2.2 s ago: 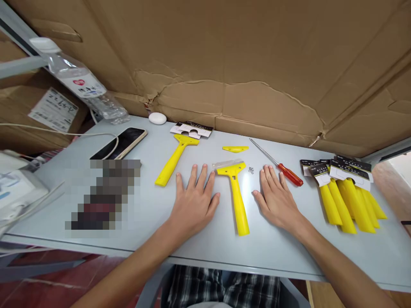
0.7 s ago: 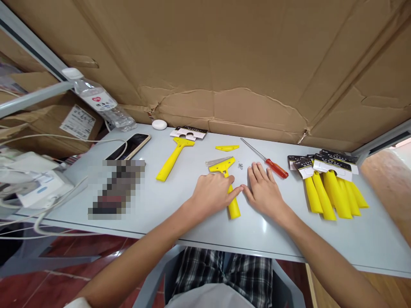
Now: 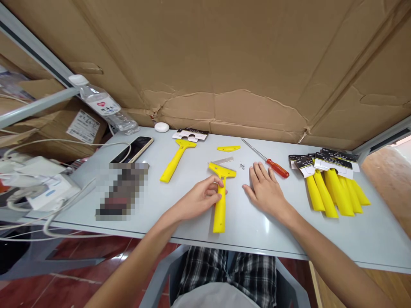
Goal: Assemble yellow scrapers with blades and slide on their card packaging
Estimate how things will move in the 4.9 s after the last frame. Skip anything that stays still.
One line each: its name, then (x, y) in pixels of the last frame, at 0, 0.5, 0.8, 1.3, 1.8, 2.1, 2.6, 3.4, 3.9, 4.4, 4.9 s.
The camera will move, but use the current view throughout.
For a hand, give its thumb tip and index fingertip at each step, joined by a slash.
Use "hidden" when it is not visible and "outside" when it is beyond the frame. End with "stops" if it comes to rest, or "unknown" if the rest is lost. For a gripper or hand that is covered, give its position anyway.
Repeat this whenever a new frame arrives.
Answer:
yellow scraper: (221, 195) (218, 188) (225, 186) (226, 186) (226, 190) (228, 197) (228, 197) (232, 194) stops
left hand: (223, 196)/(221, 189) (222, 187)/(225, 180) (225, 182)/(227, 178) (215, 169)/(218, 164) (210, 168)/(219, 165) (214, 171)/(221, 171) (215, 171)/(221, 171) (215, 172)/(223, 170) (216, 172)/(223, 170) (217, 172)/(224, 165) (216, 170)/(223, 165)

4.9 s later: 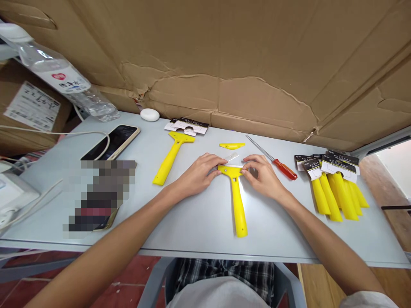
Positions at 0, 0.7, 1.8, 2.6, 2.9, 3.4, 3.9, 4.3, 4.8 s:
left hand: (220, 171)/(228, 165) (221, 171)/(228, 163) (221, 171)/(227, 163) (220, 191)/(218, 171) (222, 198)/(217, 176) (221, 196)/(217, 176) (221, 196)/(217, 176) (220, 194)/(215, 175) (232, 178)/(226, 162)
right hand: (244, 171)/(242, 173) (252, 175)/(238, 172) (248, 176)/(239, 173) (249, 187)/(254, 169) (247, 189)/(253, 170) (249, 189)/(253, 170) (245, 193)/(252, 171) stops

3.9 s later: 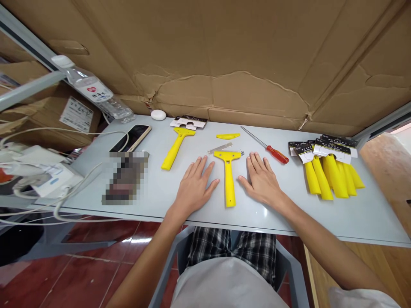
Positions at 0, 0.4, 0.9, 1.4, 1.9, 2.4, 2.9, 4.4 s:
yellow scraper: (229, 177) (229, 177) (229, 177) (227, 180) (221, 161) (215, 163) (212, 167) (218, 183)
small metal screw: hidden hidden hidden hidden hidden hidden (242, 154) (231, 159)
left hand: (217, 180)/(214, 163) (216, 178)/(213, 162) (226, 163)/(221, 149) (234, 168)/(235, 159) (220, 161)/(228, 152) (224, 149)/(223, 143) (219, 153)/(221, 149) (231, 167)/(234, 164)
right hand: (239, 177)/(247, 158) (238, 179)/(247, 159) (239, 179)/(246, 159) (239, 179)/(246, 159) (240, 177)/(246, 160) (247, 153)/(243, 153) (247, 154)/(242, 156) (230, 159)/(231, 161)

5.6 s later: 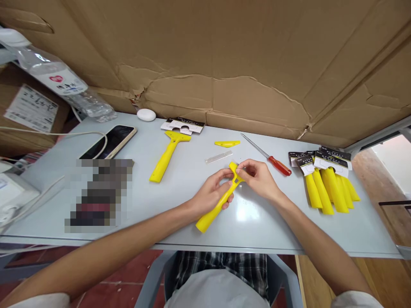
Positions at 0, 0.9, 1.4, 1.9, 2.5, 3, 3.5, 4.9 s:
yellow scraper: (221, 200) (215, 192) (215, 192) (215, 193) (215, 192) stops
red-handled screwdriver: (269, 157) (282, 149) (280, 141) (275, 139) (275, 139) (272, 142) (275, 148) (275, 145)
small metal screw: (236, 170) (223, 163) hidden hidden hidden hidden hidden hidden
left hand: (239, 182)/(236, 176) (228, 171)/(223, 166) stops
right hand: (236, 170)/(236, 172) (289, 150)/(294, 146) (289, 135)/(307, 126) (280, 135)/(298, 125) (281, 132)/(298, 126) (281, 138)/(292, 130) (293, 144)/(291, 128) (287, 146)/(286, 136)

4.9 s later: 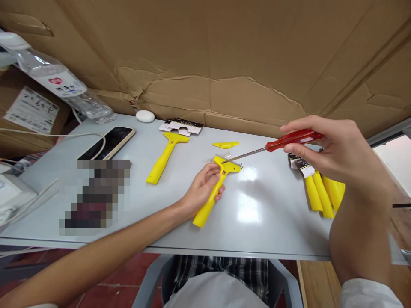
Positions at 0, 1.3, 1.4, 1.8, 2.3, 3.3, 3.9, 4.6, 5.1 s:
red-handled screwdriver: (271, 146) (272, 151) (270, 153) (270, 152) (266, 151) (269, 153) (260, 155) (267, 155) (270, 156)
right hand: (284, 147)/(282, 137) (284, 149)/(291, 140) (283, 152)/(289, 141) (282, 149)/(289, 142) (274, 148)/(286, 142) (280, 154)/(287, 146) (274, 161)/(278, 146) (279, 160)/(284, 138) (283, 154)/(289, 147)

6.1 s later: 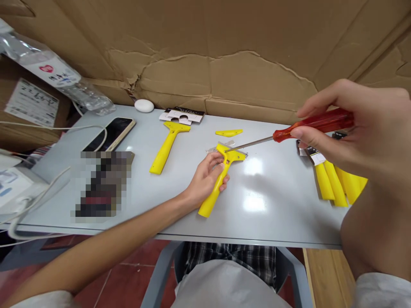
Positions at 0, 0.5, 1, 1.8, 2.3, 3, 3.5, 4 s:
right hand: (294, 132)/(305, 121) (293, 146)/(294, 128) (295, 139)/(297, 126) (297, 140)/(297, 123) (290, 133)/(298, 122) (302, 136)/(301, 113) (306, 136)/(300, 133) (297, 153)/(297, 143)

